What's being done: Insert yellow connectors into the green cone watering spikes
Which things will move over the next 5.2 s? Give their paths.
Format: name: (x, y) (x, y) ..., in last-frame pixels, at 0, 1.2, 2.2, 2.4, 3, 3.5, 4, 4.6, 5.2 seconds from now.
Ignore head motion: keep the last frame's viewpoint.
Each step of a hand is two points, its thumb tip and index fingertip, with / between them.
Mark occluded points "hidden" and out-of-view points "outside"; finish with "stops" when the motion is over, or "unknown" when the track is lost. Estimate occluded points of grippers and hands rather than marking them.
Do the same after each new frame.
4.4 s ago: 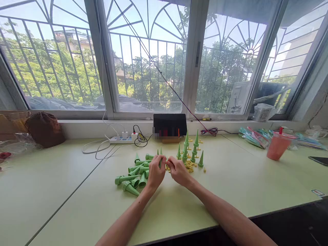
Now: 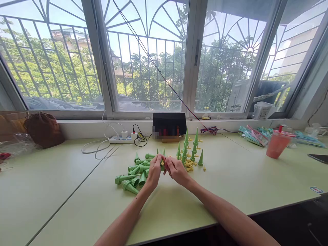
green cone watering spike: (163, 158) (164, 159) (160, 156) (160, 156) (160, 157) (166, 163) (167, 165) (167, 149) (157, 149)
left hand: (162, 154)/(165, 161) (162, 154)/(165, 157) (166, 157)/(166, 161) (165, 157)/(166, 161) (164, 157)/(166, 154) (171, 161)/(169, 154) (171, 163)/(172, 159) (169, 167)/(169, 171) (172, 171)/(174, 174)
right hand: (166, 158)/(167, 169) (165, 160)/(167, 169) (168, 160)/(170, 167) (168, 160)/(170, 167) (169, 159)/(170, 166) (172, 155)/(171, 156) (172, 157)/(171, 162) (171, 147)/(169, 148) (157, 139)/(158, 143)

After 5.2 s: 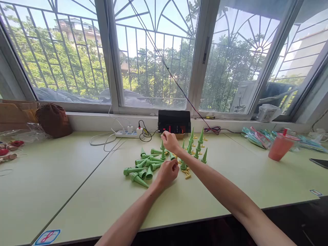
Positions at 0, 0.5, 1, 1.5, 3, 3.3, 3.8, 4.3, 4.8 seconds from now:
left hand: (176, 166)/(178, 169) (176, 166)/(178, 170) (175, 166)/(178, 169) (172, 161)/(174, 164) (172, 162)/(174, 164) (172, 161)/(173, 164) (175, 163)/(176, 165) stops
right hand: (163, 135)/(163, 139) (163, 139)/(163, 142) (162, 140)/(162, 140) (181, 140)/(183, 146) (184, 155)/(185, 157) (180, 155)/(180, 157) (200, 161)/(199, 163) (203, 150)/(206, 154) (205, 147)/(208, 150)

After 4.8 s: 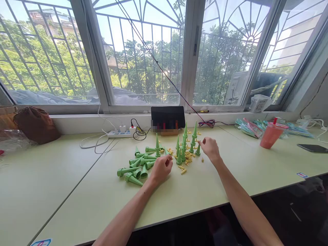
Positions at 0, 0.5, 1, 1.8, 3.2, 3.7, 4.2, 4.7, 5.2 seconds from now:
green cone watering spike: hidden hidden hidden (167, 154) (167, 154) (164, 153) (167, 153) (165, 145) (165, 143)
left hand: (170, 161)/(173, 163) (170, 161)/(172, 163) (170, 161)/(173, 163) (171, 162)/(173, 164) (174, 167)/(179, 160) (162, 155)/(165, 154) (162, 155)/(164, 154) (165, 150)/(168, 150) (167, 150)/(167, 147)
right hand: (199, 142)/(202, 144) (191, 155)/(188, 151) (191, 157)/(188, 153) (184, 158)/(187, 157) (181, 155)/(187, 155) (166, 155)/(168, 155) (167, 156)/(169, 155) (168, 151)/(169, 149) (168, 150)/(167, 149)

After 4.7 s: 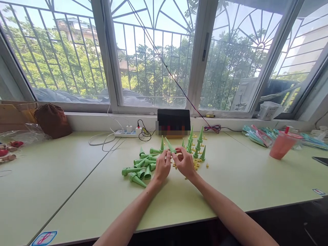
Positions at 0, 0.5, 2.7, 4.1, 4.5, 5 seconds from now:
right hand: (173, 153)/(175, 151) (174, 152)/(172, 151) (173, 157)/(171, 160) (178, 151)/(175, 152) stops

